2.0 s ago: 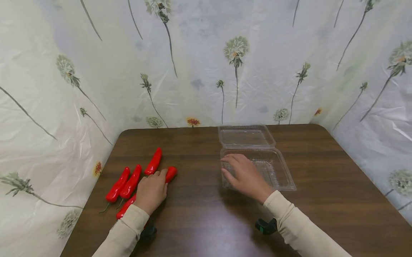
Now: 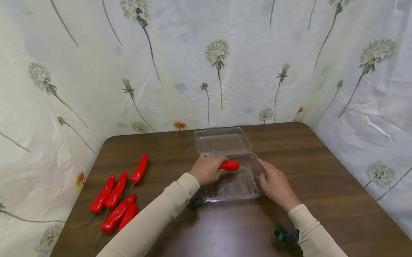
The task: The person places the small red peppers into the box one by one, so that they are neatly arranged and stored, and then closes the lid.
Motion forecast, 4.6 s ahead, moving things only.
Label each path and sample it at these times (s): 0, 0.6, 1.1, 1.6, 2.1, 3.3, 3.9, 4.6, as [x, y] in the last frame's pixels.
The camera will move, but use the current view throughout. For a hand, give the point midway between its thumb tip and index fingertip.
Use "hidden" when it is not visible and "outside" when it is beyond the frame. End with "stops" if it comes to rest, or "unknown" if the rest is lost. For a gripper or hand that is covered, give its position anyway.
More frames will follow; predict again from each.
red pepper: [140, 169] [140, 169] [140, 169] [140, 167] [145, 167] [220, 174] [228, 178] [230, 181]
left hand: [233, 165] [233, 169] [198, 155] [154, 161] [158, 165] [228, 174] [236, 179] [238, 180]

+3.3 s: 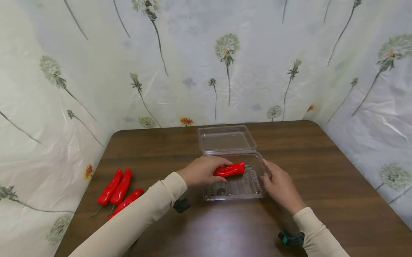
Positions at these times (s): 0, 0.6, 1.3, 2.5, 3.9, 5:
red pepper: [227, 171] [235, 175] stops
red pepper: [136, 215] [136, 215] [136, 215] [136, 215] [135, 214] [173, 184]
left hand: [235, 172] [243, 177] [245, 178] [222, 165] [152, 207] [192, 178]

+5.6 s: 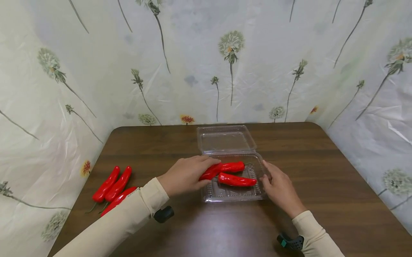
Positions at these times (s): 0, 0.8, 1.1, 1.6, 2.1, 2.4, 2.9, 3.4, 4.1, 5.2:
red pepper: [207, 174] [241, 186] [241, 188] [243, 189] stops
left hand: [223, 171] [253, 183] [256, 186] [261, 186] [263, 185] [262, 185] [233, 175] [195, 170] [143, 169] [142, 174]

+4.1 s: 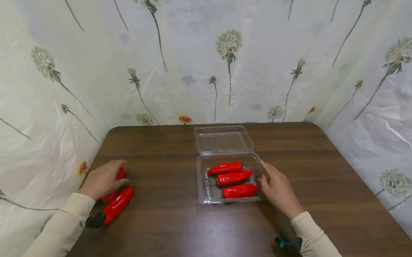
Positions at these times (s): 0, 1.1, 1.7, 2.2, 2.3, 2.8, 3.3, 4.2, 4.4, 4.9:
red pepper: [115, 184] [119, 182] [140, 171] [170, 165] [175, 165] [204, 160] [230, 162] [241, 167] [241, 168] [244, 169]
left hand: [140, 170] [140, 175] [160, 164] [188, 160] [193, 161] [219, 157] [244, 161] [254, 166] [255, 166] [258, 168]

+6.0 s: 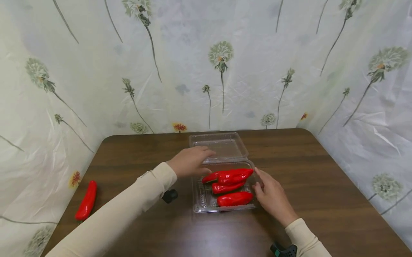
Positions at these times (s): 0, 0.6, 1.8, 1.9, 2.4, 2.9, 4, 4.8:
red pepper: [110, 218] [110, 218] [119, 209] [126, 205] [168, 187] [197, 178] [228, 180] [230, 182]
left hand: [221, 163] [167, 174] [139, 201] [145, 198] [183, 182] [211, 177] [243, 179] [245, 181]

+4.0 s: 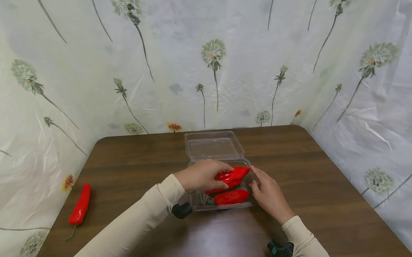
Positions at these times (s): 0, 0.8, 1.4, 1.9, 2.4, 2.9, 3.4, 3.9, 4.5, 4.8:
red pepper: [223, 179] [225, 181] [235, 183] [235, 184] [232, 188] stops
red pepper: [81, 206] [81, 206] [81, 206] [81, 206] [81, 206] [81, 206] [81, 205] [81, 204] [82, 201] [88, 198]
left hand: [237, 178] [240, 179] [248, 182] [249, 181] [236, 174] [182, 172] [122, 180] [102, 198] [101, 200] [105, 197]

